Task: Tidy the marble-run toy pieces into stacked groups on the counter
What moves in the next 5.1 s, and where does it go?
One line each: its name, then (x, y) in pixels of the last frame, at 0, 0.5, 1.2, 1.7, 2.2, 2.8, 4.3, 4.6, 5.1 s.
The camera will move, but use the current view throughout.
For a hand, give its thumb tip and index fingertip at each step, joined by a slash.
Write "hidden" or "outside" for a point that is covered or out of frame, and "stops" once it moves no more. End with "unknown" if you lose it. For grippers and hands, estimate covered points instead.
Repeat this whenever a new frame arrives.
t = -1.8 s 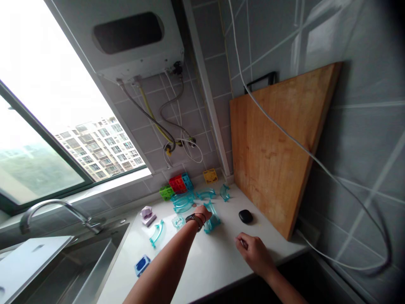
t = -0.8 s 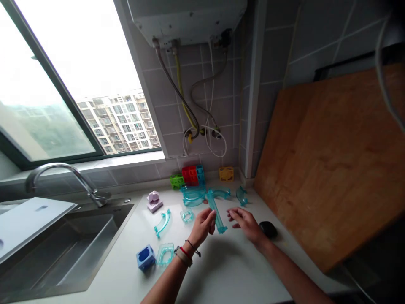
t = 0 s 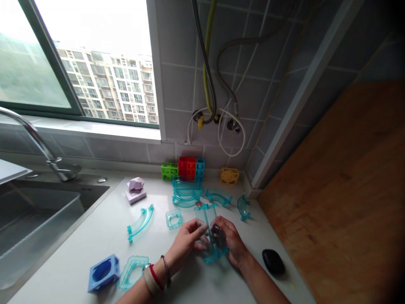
straight teal track piece: (215, 231) (215, 233) (219, 233) (220, 234) (216, 234) (216, 240) (219, 235) (221, 236) (216, 239)
left hand: (208, 226)/(206, 232) (200, 218)/(204, 224) (201, 219)/(208, 222) (210, 230)/(209, 224) (211, 231)/(208, 224) (209, 226)/(208, 227) (201, 221)/(201, 220) (201, 222)/(202, 221) (207, 226)/(210, 223)
right hand: (216, 219)/(214, 229) (216, 222)/(217, 226) (218, 222)/(218, 222) (218, 222)/(218, 221) (218, 221)/(215, 221) (217, 228)/(215, 216) (222, 222)/(220, 221) (223, 221)/(219, 215) (219, 226)/(212, 217)

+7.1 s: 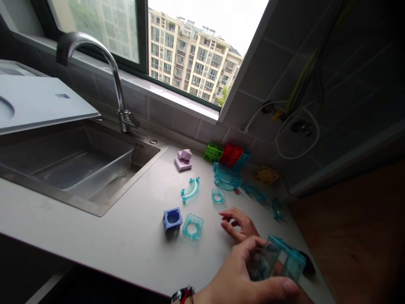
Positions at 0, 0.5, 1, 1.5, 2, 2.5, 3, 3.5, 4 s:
straight teal track piece: (272, 265) (280, 282) (276, 281) (266, 278) (267, 281) (267, 282) (261, 282) (250, 260) (250, 247)
straight teal track piece: (289, 272) (300, 293) (294, 288) (282, 281) (283, 286) (283, 286) (275, 290) (260, 265) (259, 251)
teal square frame plate: (193, 227) (199, 223) (220, 198) (219, 196) (221, 197) (220, 198) (229, 200) (281, 181) (276, 179)
teal square frame plate: (218, 198) (218, 198) (218, 198) (218, 198) (218, 198) (220, 201) (228, 202) (281, 184) (276, 181)
left hand: (298, 295)/(280, 255) outside/(282, 267) outside/(284, 269) (297, 301)/(276, 260) outside/(274, 260) (297, 302)/(274, 260) (290, 281)/(275, 258) (269, 251)/(255, 237) (264, 242)/(254, 234)
right hand: (222, 225)/(219, 217) (196, 234)/(199, 231) (218, 205)/(217, 197) (220, 205)/(212, 189) (220, 210)/(216, 190) (220, 212)/(214, 190) (226, 213)/(223, 192) (278, 179)/(277, 176) (274, 177)/(274, 175)

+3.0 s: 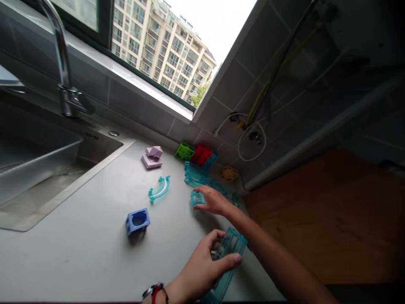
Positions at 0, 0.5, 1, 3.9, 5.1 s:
straight teal track piece: (221, 263) (213, 248) (213, 238) (213, 232) (213, 232)
straight teal track piece: (230, 266) (220, 250) (220, 239) (221, 233) (220, 234)
teal square frame plate: (197, 198) (239, 181) (236, 178) (232, 178) (233, 179)
teal square frame plate: (197, 200) (239, 182) (236, 180) (232, 180) (233, 180)
yellow cube block: (229, 174) (229, 174) (229, 174) (223, 171) (217, 167)
left hand: (241, 256)/(232, 242) (228, 237)/(218, 228) (225, 231)/(217, 226) stops
right hand: (194, 210)/(192, 191) (237, 179)/(237, 176) (235, 177)/(235, 175) (228, 170)/(228, 170) (225, 166)/(227, 163)

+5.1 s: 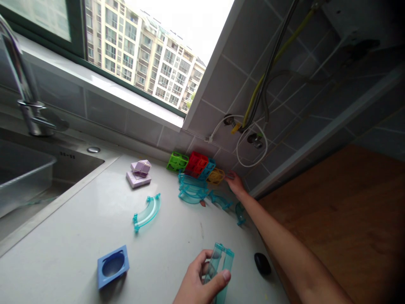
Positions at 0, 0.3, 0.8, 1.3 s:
straight teal track piece: (216, 270) (210, 276) (225, 286) (207, 293)
straight teal track piece: (225, 273) (220, 276) (234, 287) (230, 295)
left hand: (228, 274)/(221, 261) (219, 256)/(211, 247) (231, 278)/(222, 262) (227, 277)/(217, 260)
right hand: (225, 175)/(227, 172) (240, 241)/(233, 235) (240, 284)/(229, 276) (240, 292)/(232, 283)

